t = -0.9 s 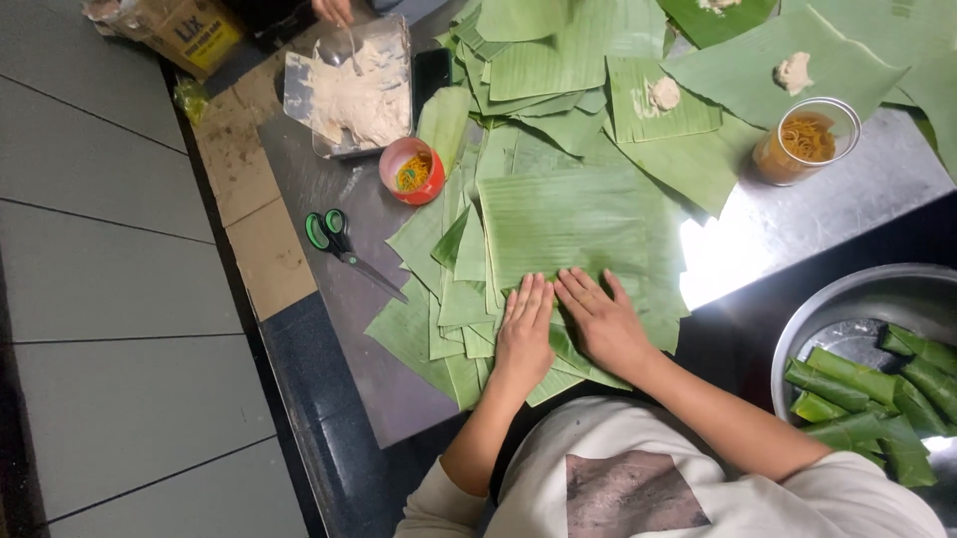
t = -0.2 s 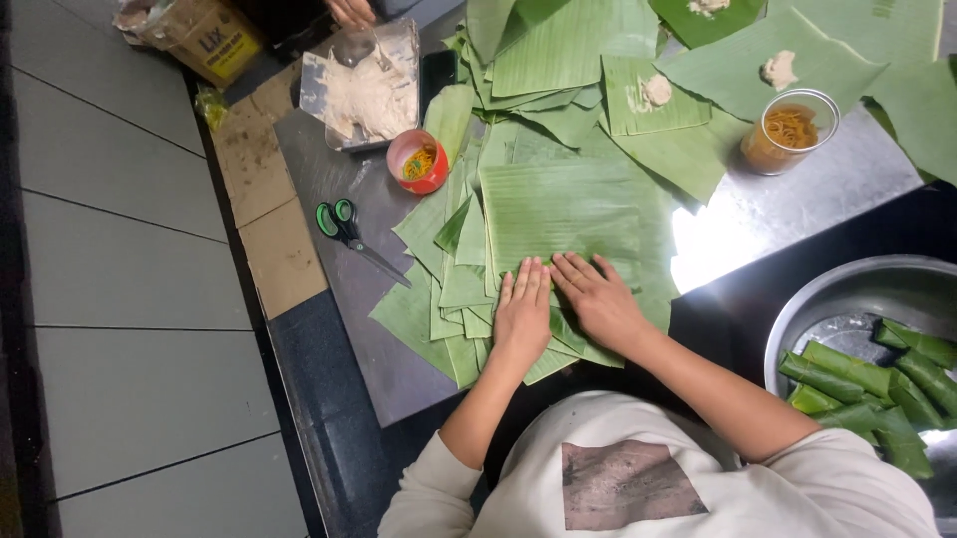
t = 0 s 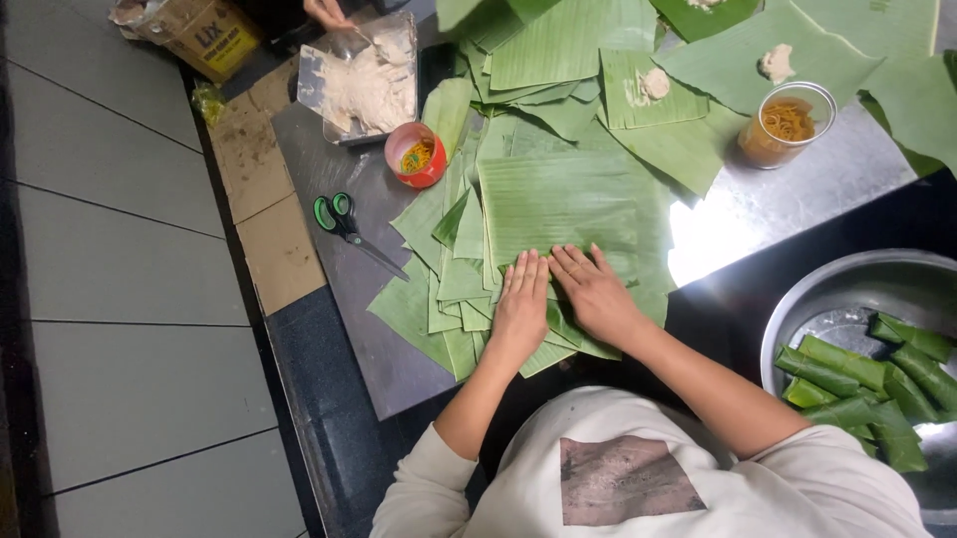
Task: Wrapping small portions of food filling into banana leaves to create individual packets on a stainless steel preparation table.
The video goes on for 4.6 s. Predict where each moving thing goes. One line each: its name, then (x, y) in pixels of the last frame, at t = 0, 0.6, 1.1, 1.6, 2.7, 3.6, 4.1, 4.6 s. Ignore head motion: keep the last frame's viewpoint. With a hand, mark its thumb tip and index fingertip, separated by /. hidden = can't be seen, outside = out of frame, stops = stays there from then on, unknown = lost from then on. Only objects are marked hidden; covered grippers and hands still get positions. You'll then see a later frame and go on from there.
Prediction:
folded banana leaf packet: (550, 279) (546, 270) (561, 265) (540, 272) (563, 300) (574, 260) (543, 262) (571, 249)
left hand: (534, 308)/(542, 262) (534, 312)/(538, 268) (545, 282)/(551, 260) (549, 278)/(551, 265) (554, 321)/(560, 243) (552, 260)/(548, 248) (527, 265)/(523, 254) (463, 298)/(461, 279)
right hand: (577, 291)/(550, 260) (580, 294)/(563, 258) (572, 280)/(564, 258) (631, 268)/(589, 256) (588, 340)/(564, 276) (549, 285)/(549, 272) (529, 231)/(539, 177) (476, 273)/(473, 215)

